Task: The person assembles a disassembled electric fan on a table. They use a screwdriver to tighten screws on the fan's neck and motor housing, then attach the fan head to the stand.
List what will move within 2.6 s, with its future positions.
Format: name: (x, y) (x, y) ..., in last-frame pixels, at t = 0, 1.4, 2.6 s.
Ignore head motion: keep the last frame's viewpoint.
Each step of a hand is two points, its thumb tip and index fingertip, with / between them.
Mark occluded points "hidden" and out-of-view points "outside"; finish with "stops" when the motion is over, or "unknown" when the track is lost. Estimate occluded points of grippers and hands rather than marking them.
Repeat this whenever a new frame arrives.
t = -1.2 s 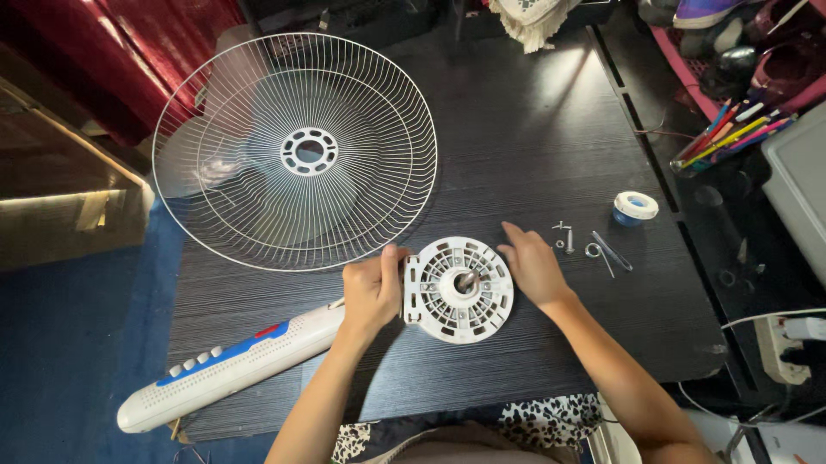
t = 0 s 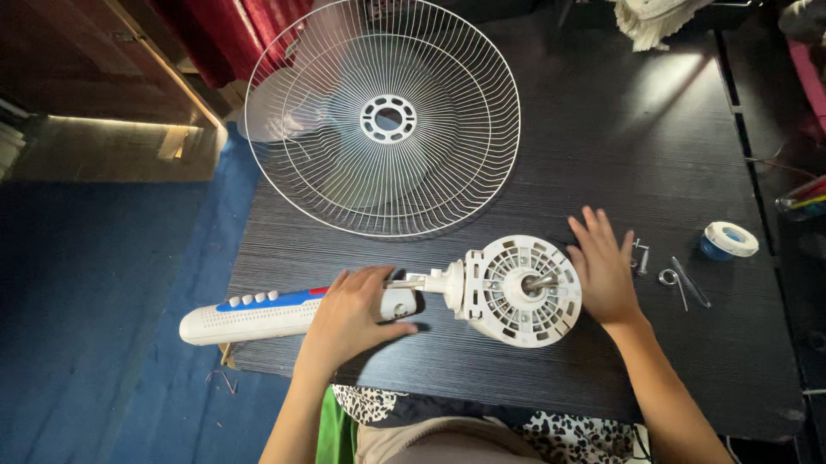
white fan motor housing: (523, 290) (516, 274) (513, 255)
small metal torsion spring: (670, 278) (674, 275) (542, 244)
left hand: (411, 328)/(387, 268) (528, 336)/(488, 232) (472, 314)/(458, 254)
right hand: (571, 249)/(574, 222) (669, 278)/(684, 274) (554, 235)/(549, 218)

